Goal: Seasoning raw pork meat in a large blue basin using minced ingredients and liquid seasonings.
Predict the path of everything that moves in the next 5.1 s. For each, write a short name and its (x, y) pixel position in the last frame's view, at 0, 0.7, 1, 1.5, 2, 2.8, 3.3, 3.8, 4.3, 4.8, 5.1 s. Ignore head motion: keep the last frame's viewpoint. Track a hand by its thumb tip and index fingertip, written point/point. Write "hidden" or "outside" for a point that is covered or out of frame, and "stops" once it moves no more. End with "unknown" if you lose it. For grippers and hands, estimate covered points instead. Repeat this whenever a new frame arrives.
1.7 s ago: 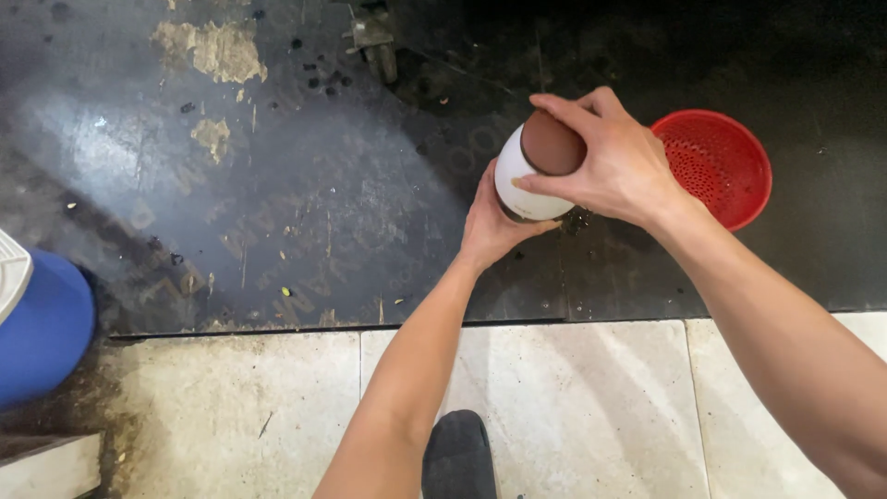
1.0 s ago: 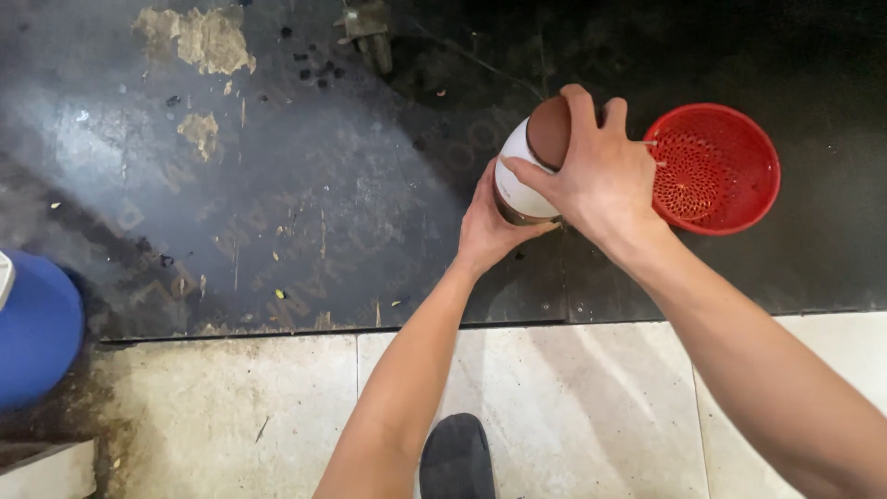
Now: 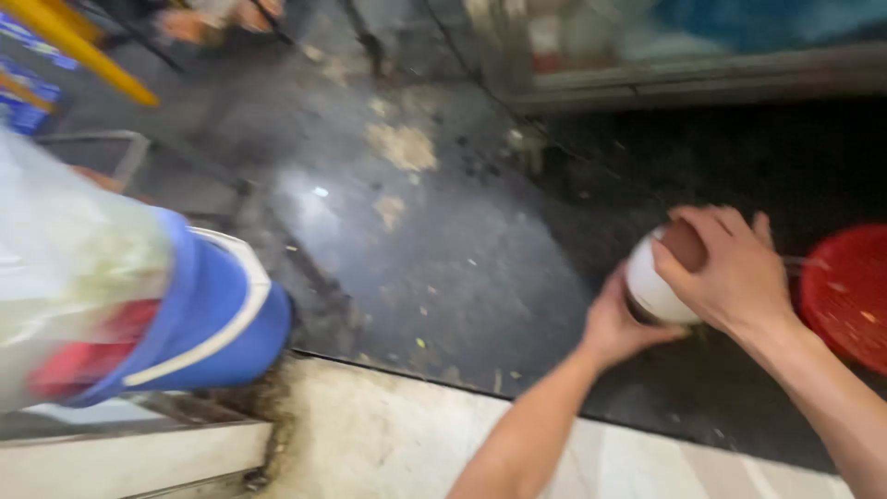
clear chopper cup with minced ingredients: (649, 313) (638, 319) (639, 319) (637, 319) (633, 332) stops
left hand: (681, 334)/(636, 258) (671, 336)/(619, 257) (669, 335)/(619, 259) (670, 335)/(623, 266) (665, 344)/(617, 280) (664, 346)/(600, 277) stops
right hand: (657, 258)/(674, 217) (646, 257)/(670, 214) (643, 258)/(667, 214) (642, 261)/(662, 221) (645, 266)/(664, 230) (644, 264)/(665, 227) (642, 263)/(662, 225) stops

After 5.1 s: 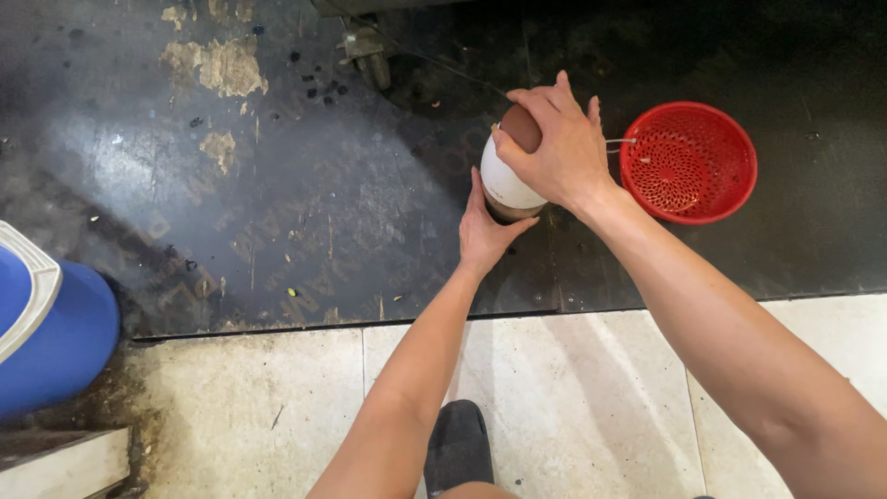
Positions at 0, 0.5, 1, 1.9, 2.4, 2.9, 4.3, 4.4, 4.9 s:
white chopper motor with brown top: (517, 158) (517, 159) (515, 158) (517, 158) (519, 159) (514, 156) (575, 112) stops
clear chopper cup with minced ingredients: (507, 215) (509, 216) (507, 215) (509, 215) (511, 216) (508, 212) (488, 193) (480, 204) (483, 206)
round reddish-brown chopper lid: hidden hidden hidden hidden hidden hidden (495, 171) (482, 184) (486, 188)
left hand: (536, 221)/(470, 167) (536, 222)/(471, 166) (536, 223)/(469, 167) (537, 223)/(471, 167) (537, 223)/(472, 166) (533, 223)/(472, 163) (522, 210)/(450, 156) (516, 219)/(447, 166) (520, 222)/(452, 168)
right hand: (499, 141)/(514, 95) (498, 139)/(512, 94) (497, 139)/(511, 95) (501, 139)/(513, 94) (503, 138)/(516, 95) (493, 158)/(516, 83) (521, 154)/(524, 129) (522, 162)/(515, 146) (522, 161)/(519, 162)

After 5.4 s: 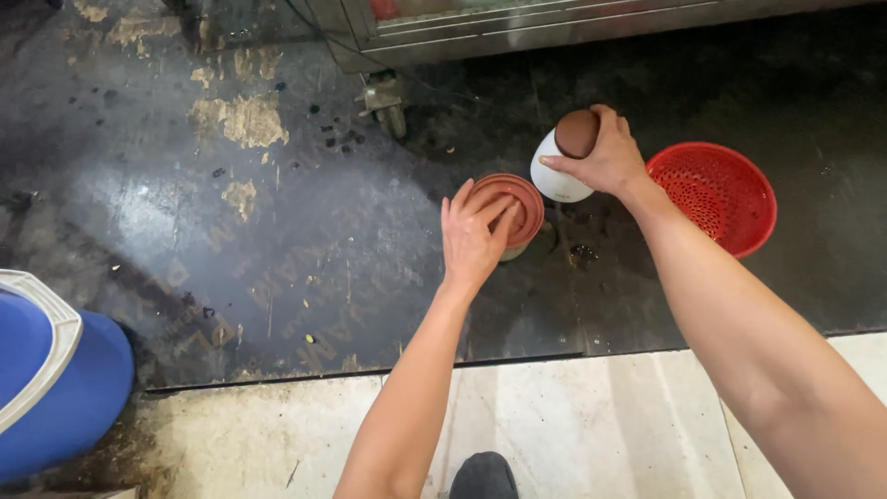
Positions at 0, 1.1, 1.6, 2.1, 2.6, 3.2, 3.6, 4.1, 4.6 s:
white chopper motor with brown top: (568, 158) (513, 161) (495, 182) (496, 193) (486, 199) stops
clear chopper cup with minced ingredients: (506, 241) (492, 238) (492, 243) (493, 247) (489, 250) stops
round reddish-brown chopper lid: (504, 211) (499, 215) (496, 232) (497, 240) (491, 244) stops
left hand: (511, 213)/(502, 194) (513, 244)/(458, 195) (523, 242)/(468, 191) (522, 247)/(464, 195) (519, 250)/(459, 198) (520, 252)/(456, 203) (515, 254)/(455, 205) stops
right hand: (547, 165)/(600, 104) (496, 170)/(535, 98) (485, 201)/(507, 125) (479, 207)/(502, 130) (468, 198)/(480, 148) stops

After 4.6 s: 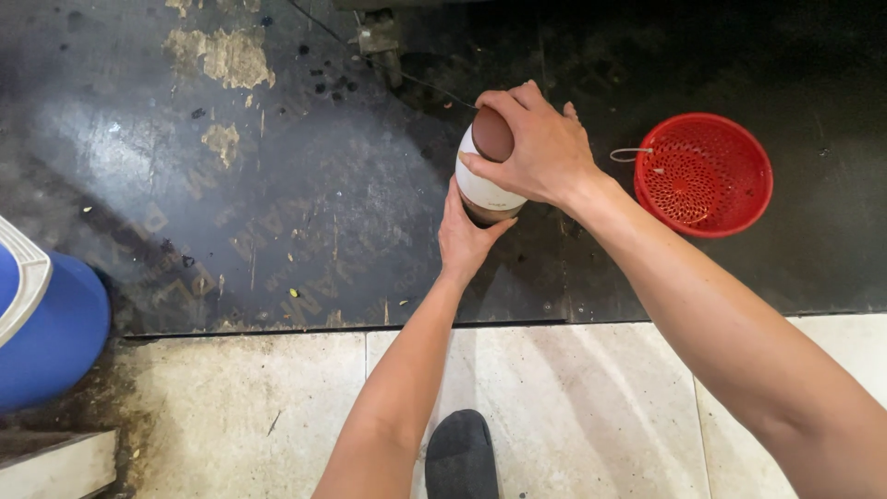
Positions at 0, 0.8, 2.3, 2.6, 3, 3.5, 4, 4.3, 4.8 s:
white chopper motor with brown top: (492, 159) (491, 161) (480, 166) (471, 169) (476, 168) (473, 165) (477, 163) (479, 166) (503, 104)
clear chopper cup with minced ingredients: (486, 219) (487, 219) (476, 219) (470, 222) (475, 219) (472, 217) (472, 213) (472, 216) (482, 197)
round reddish-brown chopper lid: (489, 211) (490, 212) (478, 212) (472, 215) (477, 213) (475, 210) (476, 207) (477, 210) (490, 173)
right hand: (470, 165)/(483, 105) (471, 165)/(485, 105) (458, 174)/(469, 111) (450, 176)/(459, 114) (452, 171)/(464, 111) (449, 172)/(460, 112) (452, 174)/(464, 104) (456, 177)/(464, 107) (474, 101)/(490, 30)

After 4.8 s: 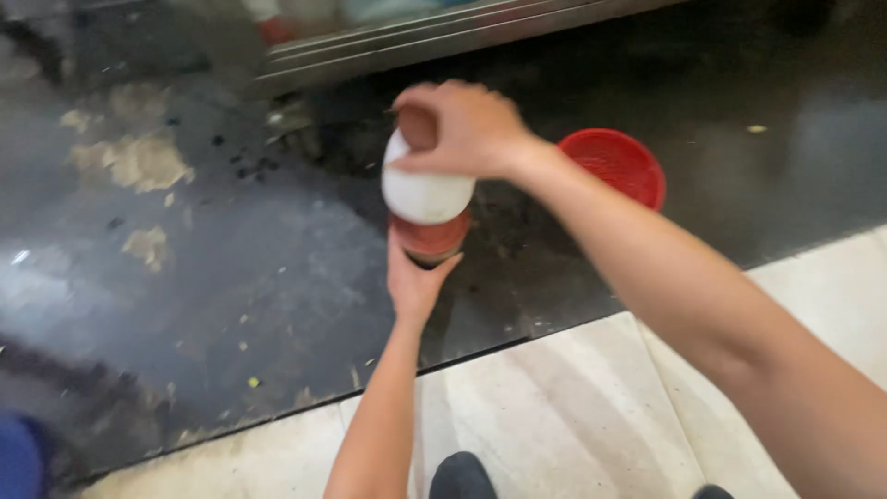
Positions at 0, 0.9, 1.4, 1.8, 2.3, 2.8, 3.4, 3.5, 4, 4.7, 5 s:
white chopper motor with brown top: (427, 166) (438, 148) stops
clear chopper cup with minced ingredients: (427, 252) (447, 244) (629, 218) outside outside outside outside outside outside outside outside
round reddish-brown chopper lid: (430, 229) (448, 219) (674, 209) outside outside outside outside outside outside outside outside
left hand: (458, 257)/(394, 218) (432, 265)/(420, 225) (586, 199)/(634, 190) outside outside outside outside outside outside outside outside
right hand: (400, 170)/(400, 107) (438, 251)/(422, 169) (644, 270)/(689, 155) outside outside outside outside outside outside outside outside

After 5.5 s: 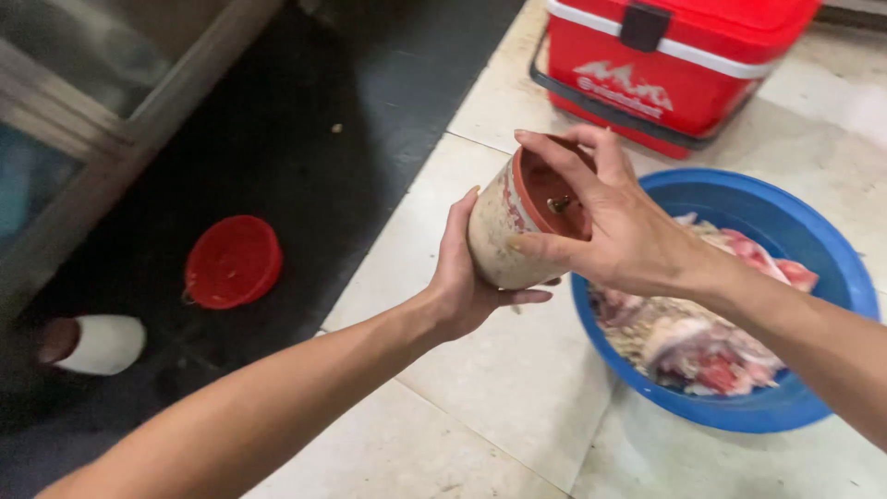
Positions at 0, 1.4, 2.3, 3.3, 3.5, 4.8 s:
white chopper motor with brown top: (94, 344) (142, 310) (88, 379) (79, 431) (84, 427) (78, 394)
clear chopper cup with minced ingredients: (510, 233) (111, 420) (128, 411) hidden hidden (118, 422)
round reddish-brown chopper lid: (554, 198) (98, 406) (124, 403) hidden hidden (113, 415)
left hand: (464, 188)/(538, 197) (130, 394)/(57, 423) (145, 385)/(70, 406) (148, 425)/(67, 416) unknown
right hand: (527, 249)/(524, 142) (93, 344)/(82, 286) (38, 428)/outside outside outside outside

